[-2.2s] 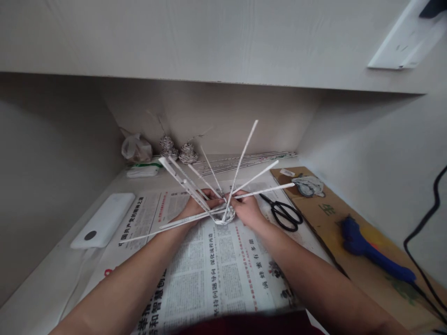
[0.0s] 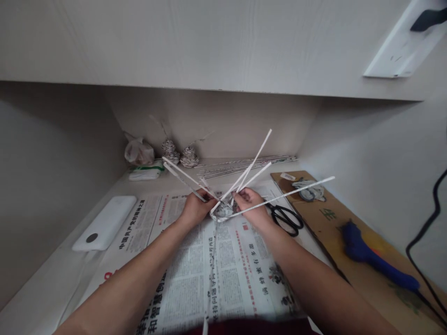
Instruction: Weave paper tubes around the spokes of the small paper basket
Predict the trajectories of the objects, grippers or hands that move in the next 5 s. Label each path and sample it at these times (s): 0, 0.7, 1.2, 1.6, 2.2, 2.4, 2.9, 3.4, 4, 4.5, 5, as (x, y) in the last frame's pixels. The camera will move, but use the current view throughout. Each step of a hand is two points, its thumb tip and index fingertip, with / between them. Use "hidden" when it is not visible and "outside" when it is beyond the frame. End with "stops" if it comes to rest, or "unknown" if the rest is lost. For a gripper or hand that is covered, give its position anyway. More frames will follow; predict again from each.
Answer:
left hand: (218, 200)/(215, 202) (226, 201)/(224, 198) (226, 198)/(224, 196) (223, 198)/(223, 197) (224, 199)/(223, 198) (225, 196)/(220, 201) (226, 197)/(221, 194) (220, 193)/(215, 190) (225, 197)/(221, 194) (230, 202)/(225, 199) (230, 204)/(227, 204)
right hand: (233, 192)/(234, 197) (227, 207)/(225, 203) (235, 189)/(238, 196) (230, 195)/(235, 195) (231, 197)/(235, 196) (231, 199)/(234, 196) (229, 194)/(235, 194) (230, 197)/(247, 171) (240, 199)/(237, 193) (229, 197)/(231, 195) (226, 201)/(224, 202)

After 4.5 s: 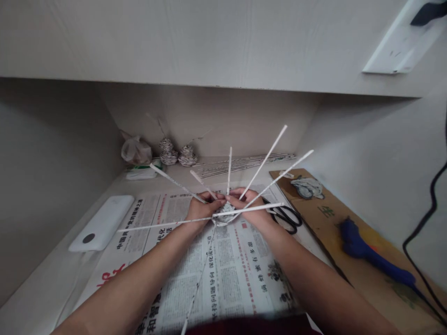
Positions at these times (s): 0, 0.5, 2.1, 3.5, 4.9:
left hand: (228, 201)/(224, 197) (229, 203)/(226, 202) (215, 203)/(216, 197) (225, 206)/(221, 203) (218, 201)/(216, 199)
right hand: (227, 196)/(230, 194) (224, 200)/(223, 201) unknown

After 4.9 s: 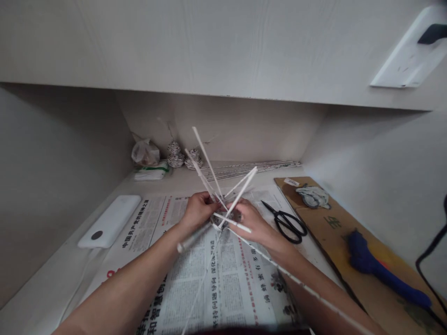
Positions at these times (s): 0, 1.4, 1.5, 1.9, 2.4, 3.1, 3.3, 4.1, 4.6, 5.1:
left hand: (222, 206)/(221, 204) (230, 209)/(224, 207) (231, 208)/(223, 206) (234, 207)/(226, 204) (227, 203)/(223, 200) (226, 202)/(221, 199) (226, 203)/(222, 198) (225, 200)/(223, 202) (222, 198)/(221, 200) (225, 202)/(223, 203)
right hand: (227, 220)/(225, 217) (227, 219)/(222, 211) (227, 214)/(225, 210) (237, 194)/(239, 198) (228, 201)/(226, 196) (228, 203)/(229, 200) (228, 201)/(230, 200) (228, 205)/(231, 203) (229, 205)/(232, 208) (226, 201)/(229, 204)

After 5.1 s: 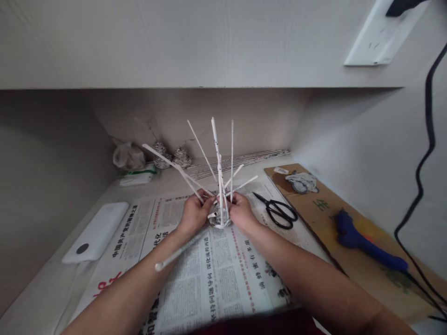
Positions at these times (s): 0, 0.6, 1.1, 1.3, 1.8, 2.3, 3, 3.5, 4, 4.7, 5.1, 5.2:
right hand: (216, 197)/(220, 200) (217, 199)/(218, 199) (219, 201)/(219, 200) (217, 202)/(217, 199) (217, 202)/(217, 201) (220, 202)/(222, 201) (216, 204)/(218, 203) (218, 204)/(218, 206) (216, 199)/(219, 198) (223, 192)/(225, 196) stops

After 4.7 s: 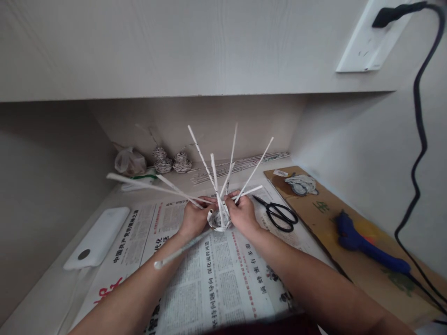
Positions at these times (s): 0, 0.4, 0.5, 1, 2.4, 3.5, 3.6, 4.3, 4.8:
left hand: (220, 204)/(218, 203) (219, 202)/(217, 202) (217, 201)/(215, 201) (218, 203)/(217, 205) (211, 197)/(209, 198) (212, 209)/(213, 207) (213, 211)/(213, 209) (212, 205)/(210, 203) (217, 207)/(215, 206)
right hand: (224, 196)/(225, 199) (223, 198)/(225, 198) (221, 197)/(225, 198) (224, 201)/(223, 201) (221, 197)/(220, 198) (218, 199)/(218, 206) (216, 201)/(216, 209) stops

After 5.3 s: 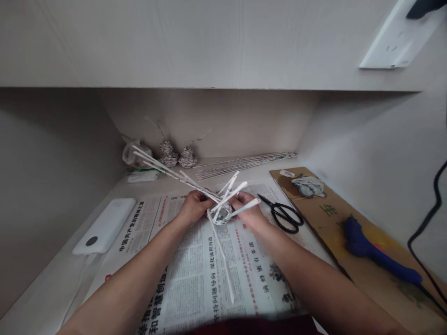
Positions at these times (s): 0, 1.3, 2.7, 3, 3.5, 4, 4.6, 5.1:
right hand: (225, 195)/(229, 202) (230, 195)/(231, 198) (228, 202)/(223, 196) (226, 204)/(225, 194) (226, 204)/(221, 197) (225, 205)/(220, 195) (224, 204)/(221, 197) (226, 206)/(222, 201)

